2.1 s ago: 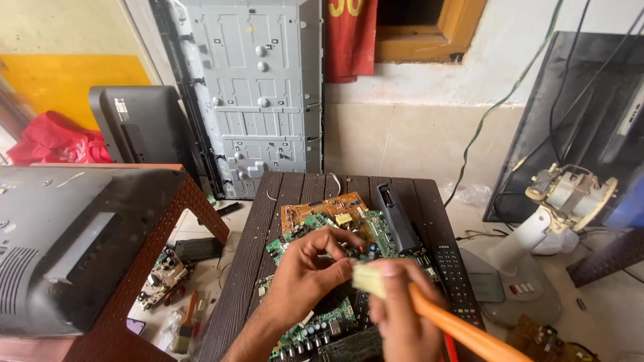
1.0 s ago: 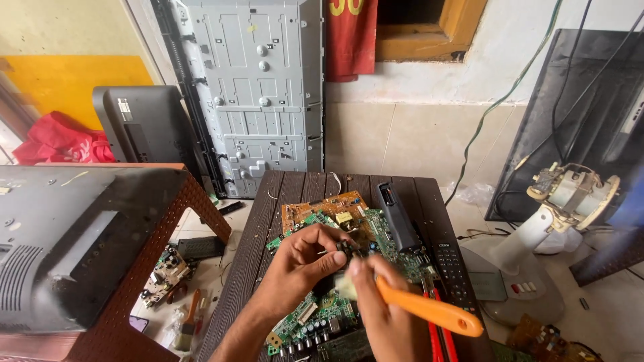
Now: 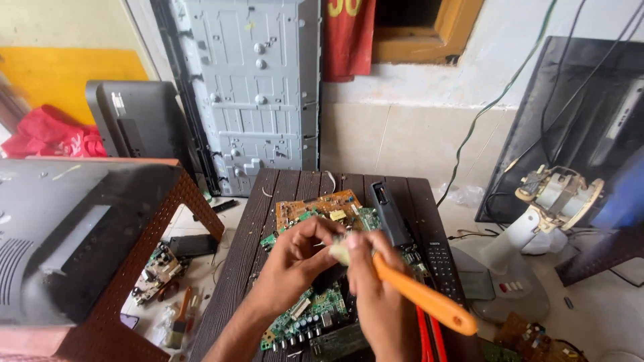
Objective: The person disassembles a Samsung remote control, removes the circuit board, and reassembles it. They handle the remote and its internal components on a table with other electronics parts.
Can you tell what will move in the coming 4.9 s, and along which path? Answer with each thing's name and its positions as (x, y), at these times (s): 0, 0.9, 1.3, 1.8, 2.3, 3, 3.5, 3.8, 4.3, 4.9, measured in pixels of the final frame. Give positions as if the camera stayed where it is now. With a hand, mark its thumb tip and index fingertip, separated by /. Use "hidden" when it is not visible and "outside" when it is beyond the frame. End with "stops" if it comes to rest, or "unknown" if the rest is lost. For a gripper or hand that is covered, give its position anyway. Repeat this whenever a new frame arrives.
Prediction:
orange-handled brush: (402, 285) (467, 204) (423, 211) (416, 239) (414, 241) (408, 248) stops
black rubber remote keypad: (330, 256) (343, 171) (350, 192) (344, 214) (360, 219) (456, 189) (484, 174) (477, 190) (459, 200) (447, 199)
Samsung remote front shell: hidden (365, 288) (365, 288) (365, 288) (365, 288) (386, 301) (362, 217) (354, 216) (359, 211) (367, 212)
left hand: (339, 250)/(334, 249) (358, 163)/(352, 160) (355, 187)/(354, 193) (348, 203)/(353, 213) (361, 206)/(362, 215) (374, 303)/(381, 280) (375, 218)/(371, 211) (349, 163)/(398, 191) (359, 156)/(411, 174) (367, 158)/(417, 177)
right hand: (353, 242)/(343, 259) (445, 205)/(463, 227) (413, 213)/(434, 232) (408, 224)/(420, 221) (373, 222)/(363, 203) (459, 183)/(467, 191) (499, 167)/(505, 162) (500, 166)/(512, 151) (478, 182)/(478, 168) (469, 177)/(468, 162)

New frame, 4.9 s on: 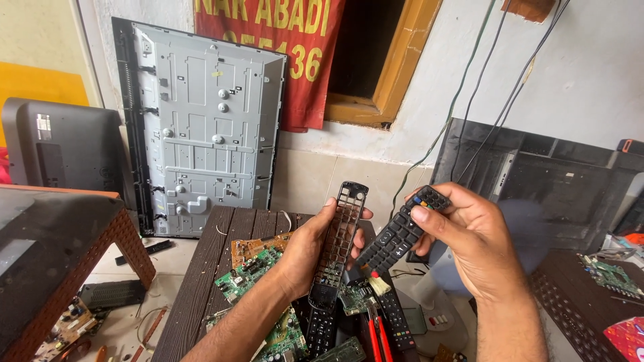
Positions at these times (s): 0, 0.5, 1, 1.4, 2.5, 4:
black rubber remote keypad: (399, 233) (401, 208) (386, 210) (371, 220) (365, 224) (324, 231)
Samsung remote front shell: (338, 243) (347, 269) (348, 269) (343, 270) (345, 274) (323, 236)
left hand: (332, 199)/(372, 216) (343, 218)/(370, 247) (336, 212)/(368, 245) (332, 211)/(363, 244) (336, 214)/(363, 246) (323, 198)/(331, 206)
right hand: (414, 216)/(412, 205) (415, 194)/(420, 178) (397, 197)/(401, 184) (376, 207)/(377, 198) (371, 212)/(371, 203) (320, 275)/(324, 277)

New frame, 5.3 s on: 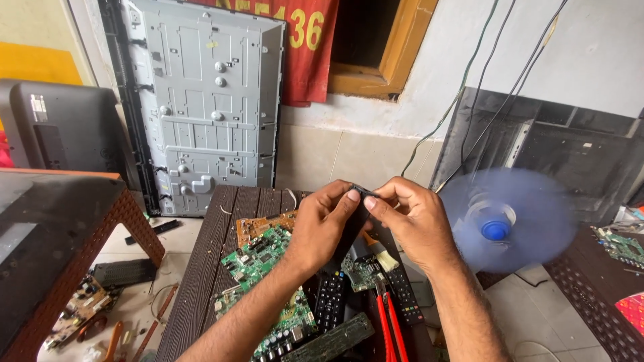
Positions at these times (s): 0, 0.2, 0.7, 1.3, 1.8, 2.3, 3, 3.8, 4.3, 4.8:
black rubber remote keypad: (351, 223) (349, 220) (335, 227) (319, 226) (370, 184) (371, 191) (375, 218) (362, 225) (356, 229) (362, 231)
Samsung remote front shell: (350, 226) (349, 222) (335, 229) (319, 226) (370, 179) (372, 185) (376, 214) (364, 221) (357, 223) (365, 225)
left hand: (363, 192)/(374, 198) (352, 191)/(362, 196) (347, 183)/(354, 182) (331, 183)/(331, 184) (365, 210)/(368, 221) (363, 222)/(360, 221) (369, 226)/(372, 219) (368, 211)/(374, 215) (364, 202)/(366, 211) (373, 201)/(374, 203)
right hand: (367, 201)/(369, 200) (362, 197)/(365, 199) (354, 197)/(360, 188) (340, 209)/(322, 206) (367, 192)/(369, 187) (374, 190)/(372, 197) (390, 181)/(383, 187) (383, 183)/(382, 194) (379, 179)/(377, 190) (399, 178)/(394, 184)

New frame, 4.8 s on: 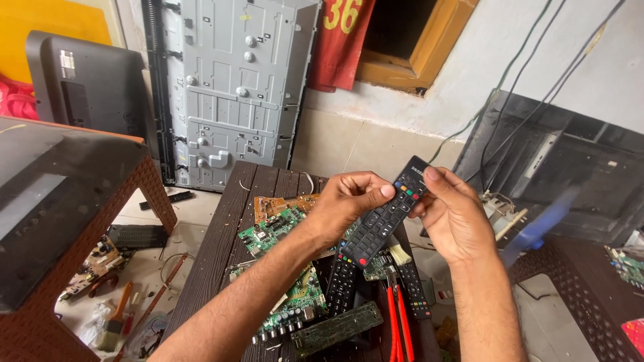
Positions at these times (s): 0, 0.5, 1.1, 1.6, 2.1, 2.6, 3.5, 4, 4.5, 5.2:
black rubber remote keypad: (385, 219) (372, 190) (383, 190) (392, 185) (406, 190) (425, 205) (416, 205) (418, 204) (408, 196) (386, 196)
Samsung remote front shell: (388, 213) (375, 183) (385, 182) (395, 176) (407, 180) (427, 197) (419, 196) (420, 197) (410, 186) (389, 188)
left hand: (403, 190)/(402, 193) (377, 159)/(380, 160) (384, 151)/(391, 152) (388, 155)/(390, 161) (398, 147)/(400, 157) (429, 150)/(461, 164) (417, 168)/(447, 160) (419, 173)/(450, 172) (406, 151)/(410, 181) (385, 152)/(386, 176)
right hand: (428, 171)/(421, 176) (389, 189)/(383, 194) (393, 189)/(389, 191) (407, 194)/(405, 187) (416, 198)/(416, 197) (435, 215)/(437, 216) (424, 207)/(418, 198) (421, 205)/(416, 203) (418, 198)/(410, 196) (395, 198)/(399, 184)

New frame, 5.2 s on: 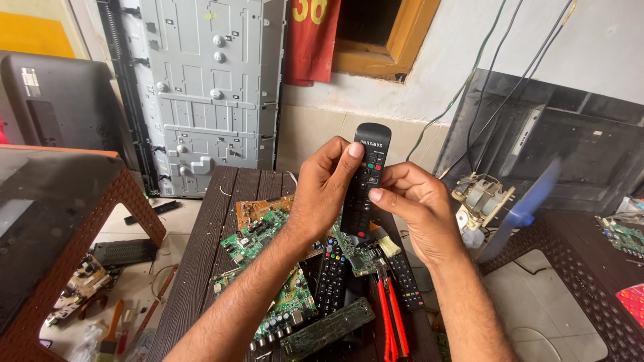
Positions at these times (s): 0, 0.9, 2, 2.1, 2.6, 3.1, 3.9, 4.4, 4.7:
black rubber remote keypad: (362, 191) (359, 194) (356, 205) (357, 204) (356, 201) (361, 201) (357, 204) (366, 201) (381, 194)
Samsung remote front shell: (364, 182) (363, 184) (358, 197) (359, 197) (358, 192) (363, 191) (358, 197) (368, 192) (384, 186)
left hand: (356, 146)/(360, 170) (370, 158)/(353, 177) (360, 157)/(351, 189) (363, 159)/(350, 188) (359, 156)/(350, 183) (365, 157)/(351, 185) (357, 152)/(354, 190) (341, 151)/(359, 185) (373, 188)/(373, 195)
right hand: (371, 192)/(376, 177) (373, 188)/(374, 187) (376, 183)/(376, 174) (376, 182)/(379, 174) (360, 194)/(370, 176) (365, 196)/(374, 175) (374, 178)/(372, 176) (382, 172)/(385, 172) (397, 165)/(403, 166)

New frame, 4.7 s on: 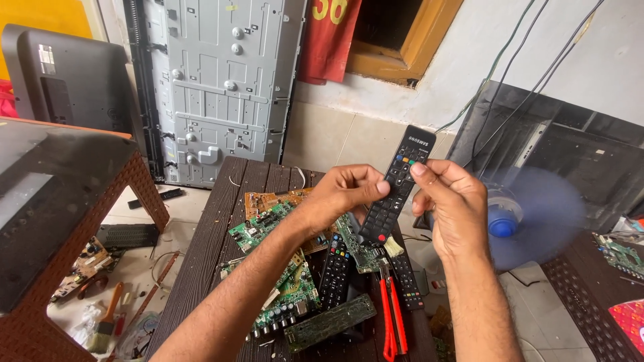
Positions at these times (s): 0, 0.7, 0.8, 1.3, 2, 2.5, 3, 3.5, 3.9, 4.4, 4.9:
black rubber remote keypad: (394, 192) (388, 161) (379, 155) (373, 155) (361, 150) (360, 153) (360, 151) (360, 146) (353, 147) (349, 139) (340, 134)
Samsung remote front shell: (397, 185) (389, 153) (380, 147) (374, 148) (361, 144) (360, 147) (361, 143) (361, 139) (354, 141) (349, 133) (341, 127)
black remote back cover: (365, 225) (365, 225) (365, 225) (366, 221) (361, 215) (374, 247) (374, 247) (374, 247) (374, 247) (376, 256) (368, 253)
small green circuit board: (362, 247) (362, 247) (362, 247) (362, 247) (353, 232) (361, 215) (377, 199) (366, 202) (360, 211) (352, 215) (352, 215)
left hand: (388, 185)/(386, 193) (379, 182)/(381, 172) (375, 175)/(375, 166) (371, 172)/(370, 165) (356, 169)/(356, 162) (355, 170)/(354, 165) (356, 168)/(355, 164) (352, 167)/(353, 159) (345, 167)/(346, 160) (343, 159)/(343, 152) (333, 153)/(334, 147)
right hand: (412, 165)/(417, 167) (417, 200)/(412, 201) (405, 220)/(404, 215) (355, 243)/(369, 213) (375, 276)/(375, 225) (370, 230)/(371, 214) (394, 204)/(387, 200) (379, 202)/(373, 203) (375, 213)/(376, 220) (368, 262)/(377, 250) (366, 258)/(371, 249)

